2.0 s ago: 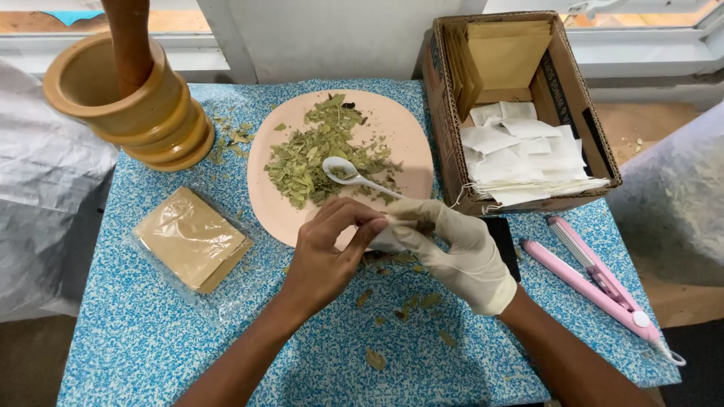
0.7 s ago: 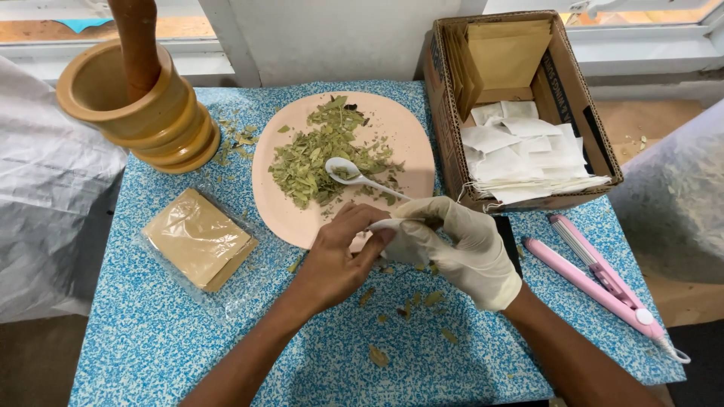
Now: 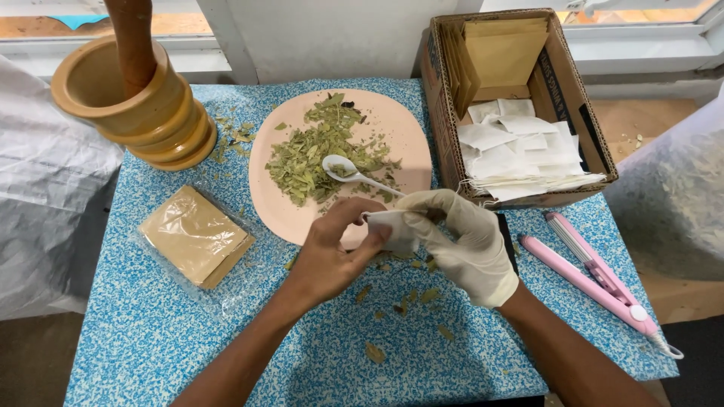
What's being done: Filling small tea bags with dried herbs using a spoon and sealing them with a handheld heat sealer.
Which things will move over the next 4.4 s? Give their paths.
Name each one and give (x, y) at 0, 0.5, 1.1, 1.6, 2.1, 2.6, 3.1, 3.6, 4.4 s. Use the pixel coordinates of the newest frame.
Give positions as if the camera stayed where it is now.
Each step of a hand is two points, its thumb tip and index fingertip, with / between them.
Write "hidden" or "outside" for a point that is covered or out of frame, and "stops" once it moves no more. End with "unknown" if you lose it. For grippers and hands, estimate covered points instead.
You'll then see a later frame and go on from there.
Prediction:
white filled tea bag: (393, 230) (387, 215) (393, 218) (390, 214) (395, 237) (398, 239) (407, 229) (409, 225) (403, 229)
left hand: (383, 233)/(388, 221) (380, 215)/(376, 219) (387, 219)/(377, 220) (389, 222)/(379, 225) (394, 232)/(393, 228) (389, 229)/(394, 232) (376, 215)/(384, 211) (377, 233)/(391, 223) (396, 232)/(396, 231)
right hand: (402, 213)/(401, 204) (379, 222)/(382, 204) (374, 252)/(372, 236) (373, 244)/(375, 213) (390, 221)/(392, 208) (391, 222)/(389, 208) (405, 211)/(405, 197) (407, 205)/(412, 191) (390, 215)/(395, 201)

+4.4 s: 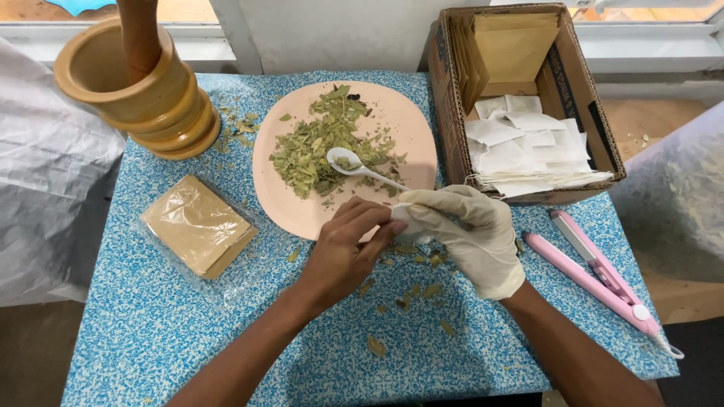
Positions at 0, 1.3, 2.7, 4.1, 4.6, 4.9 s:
pink handheld heat sealer: (597, 276) (597, 276) (509, 230) (425, 218) stops
left hand: (400, 226)/(401, 225) (383, 216)/(382, 206) (382, 223)/(386, 217) (380, 230)/(390, 223) (384, 235)/(393, 221) (385, 235)/(394, 220)
right hand: (395, 209)/(401, 195) (450, 279)/(461, 221) (490, 265)/(493, 201) (422, 248)/(426, 190) (440, 236)/(425, 191) (440, 237)/(425, 191)

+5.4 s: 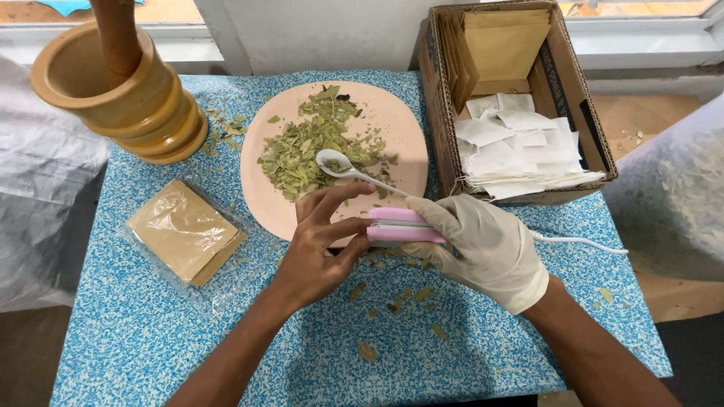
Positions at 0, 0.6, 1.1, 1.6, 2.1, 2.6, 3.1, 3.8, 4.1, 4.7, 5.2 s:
white filled tea bag: (396, 226) (390, 239) stops
right hand: (430, 239)/(414, 195) (412, 247)/(417, 202) (414, 246)/(412, 199) (414, 246)/(411, 200) (415, 244)/(414, 202) (419, 242)/(418, 202) (417, 243)/(416, 203) (418, 246)/(417, 205) (417, 247)/(417, 205) (416, 244)/(419, 203) (417, 241)/(419, 202)

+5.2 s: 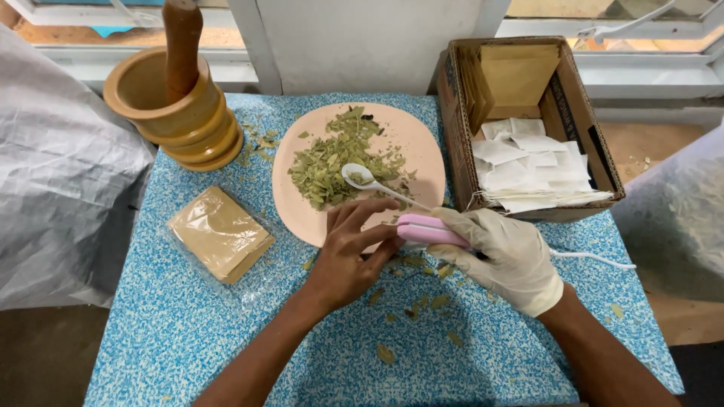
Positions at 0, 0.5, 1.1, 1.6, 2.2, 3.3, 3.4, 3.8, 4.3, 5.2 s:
white filled tea bag: (412, 245) hidden hidden hidden hidden hidden hidden hidden (415, 227) (412, 225)
pink handheld heat sealer: (437, 231) (438, 230) (438, 232) (439, 231) (439, 231) (439, 231) (439, 232) (440, 231) (486, 230) (573, 274)
right hand: (437, 248)/(439, 212) (437, 250)/(439, 215) (437, 252)/(439, 215) (437, 251)/(440, 216) (437, 252)/(440, 216) (438, 251)/(441, 215) (437, 251)/(442, 217) (437, 251)/(445, 218) (468, 277)/(483, 187) (542, 286)/(579, 254)

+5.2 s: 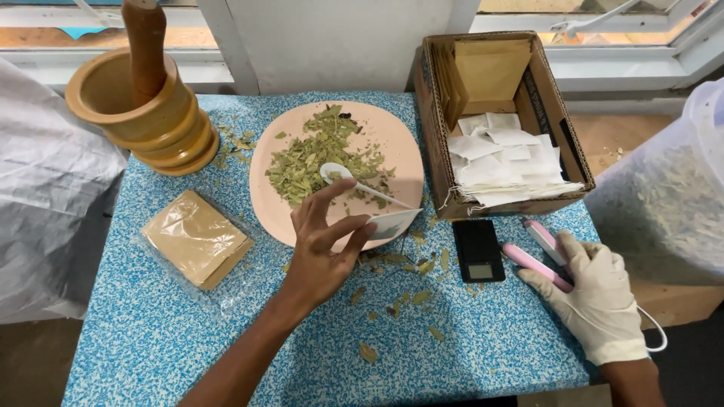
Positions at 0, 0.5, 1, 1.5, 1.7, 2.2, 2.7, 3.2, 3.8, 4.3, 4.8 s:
white filled tea bag: (391, 224) (390, 223) (391, 227) (381, 248) (382, 246) (381, 246) (378, 244) (327, 200) (249, 182) (260, 187) (256, 185)
pink handheld heat sealer: (551, 266) (571, 279) stops
left hand: (371, 234)/(374, 225) (370, 228)/(372, 230) (383, 234)/(370, 218) (394, 264)/(385, 239) (398, 268)/(395, 249) (395, 259)/(393, 251) (385, 251)/(388, 245) (335, 210)/(330, 206) (254, 184)/(253, 186) (271, 192)/(266, 192) (265, 190)/(262, 189)
right hand: (521, 279)/(556, 246) (379, 230)/(385, 179) (393, 230)/(393, 224) (379, 237)/(376, 233) (377, 241)/(373, 234) (385, 246)/(378, 241) (383, 249)/(375, 243) (374, 244)/(382, 205) (245, 249)/(237, 250) (220, 246)/(213, 252) (216, 242)/(209, 250)

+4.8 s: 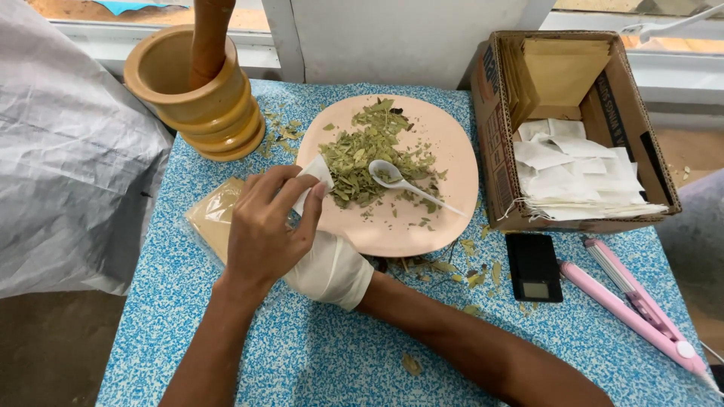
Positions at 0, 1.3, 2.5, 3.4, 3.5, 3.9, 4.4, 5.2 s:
white filled tea bag: (313, 181) (319, 183) (414, 229) (413, 231) (412, 234) (413, 235) (417, 237) (416, 240)
brown paper envelope: hidden (355, 304) (426, 274) stops
left hand: (322, 187)/(319, 186) (326, 191)/(321, 193) (420, 238)/(422, 235) (420, 240)/(416, 241) (421, 241)/(414, 242) (423, 246)/(419, 244) (424, 249)/(419, 248) (429, 250)/(423, 247)
right hand: (270, 238)/(260, 245) (393, 292)/(389, 274) (446, 245)/(439, 233) (446, 247)/(442, 240) (444, 247)/(441, 241) (440, 249)/(441, 243) (439, 254)/(438, 246) (451, 254)/(434, 245)

